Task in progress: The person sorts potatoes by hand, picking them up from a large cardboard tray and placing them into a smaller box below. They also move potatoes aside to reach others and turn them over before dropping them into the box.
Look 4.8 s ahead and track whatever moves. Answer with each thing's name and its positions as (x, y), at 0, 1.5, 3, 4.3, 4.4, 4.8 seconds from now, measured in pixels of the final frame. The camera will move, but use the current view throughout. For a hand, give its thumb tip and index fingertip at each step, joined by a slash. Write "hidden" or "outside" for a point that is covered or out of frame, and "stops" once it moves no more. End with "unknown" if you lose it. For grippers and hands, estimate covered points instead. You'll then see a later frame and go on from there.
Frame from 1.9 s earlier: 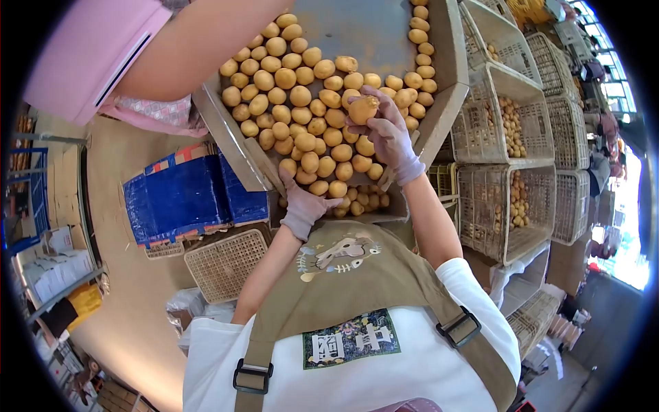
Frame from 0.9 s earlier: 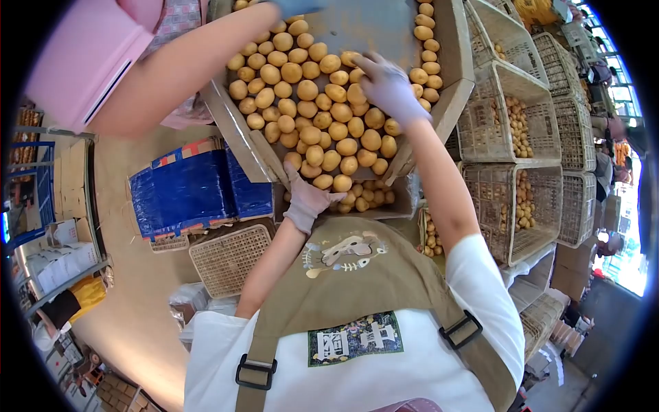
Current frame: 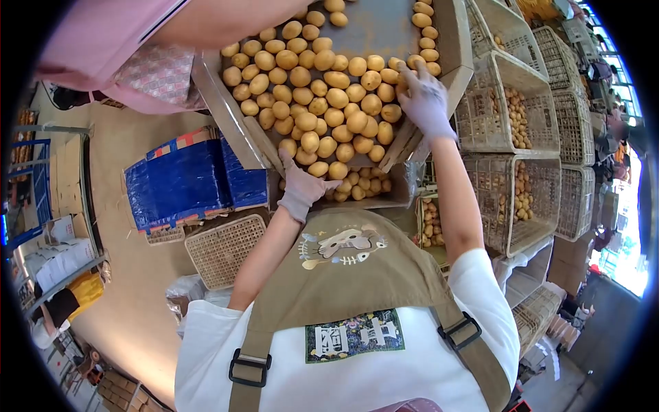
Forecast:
right hand: (408, 90)/(408, 73) (323, 115)/(316, 104) (360, 146)/(364, 138) (318, 119)/(314, 109) (319, 125)/(314, 113) (357, 138)/(356, 124)

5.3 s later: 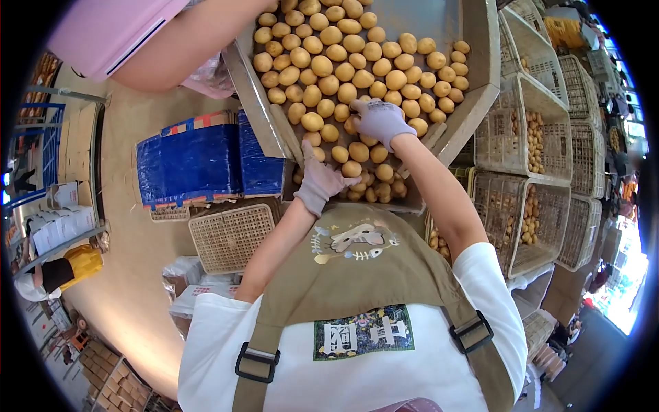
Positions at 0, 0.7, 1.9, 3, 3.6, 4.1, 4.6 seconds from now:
oval yellow potato: hidden hidden (354, 162) (345, 165) (346, 168) (337, 175) (346, 178)
left hand: (304, 137)/(340, 144) (309, 139)/(341, 139) (316, 147)/(333, 149) (303, 139)/(338, 139) (320, 143)/(337, 144) (351, 164)/(340, 152) (347, 167)/(343, 154)
right hand: (354, 118)/(354, 107) (351, 83)/(353, 61) (393, 127)/(393, 112) (361, 169)/(355, 135) (373, 142)/(370, 122) (358, 163)/(351, 130) (364, 165)/(353, 134)

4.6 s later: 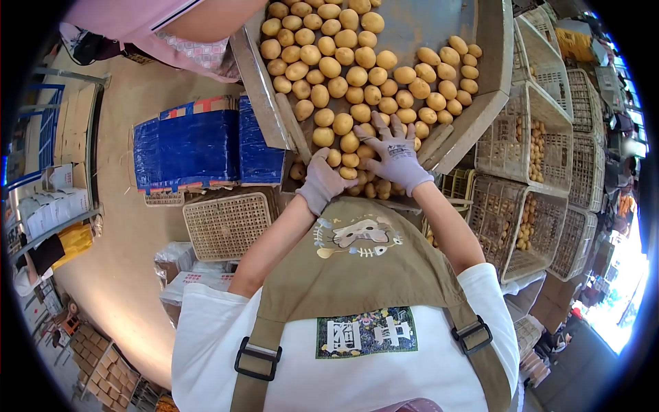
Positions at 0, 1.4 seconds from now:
left hand: (350, 162)/(346, 149) (314, 135)/(339, 133)
right hand: (368, 161)/(359, 130) (341, 104)/(335, 90)

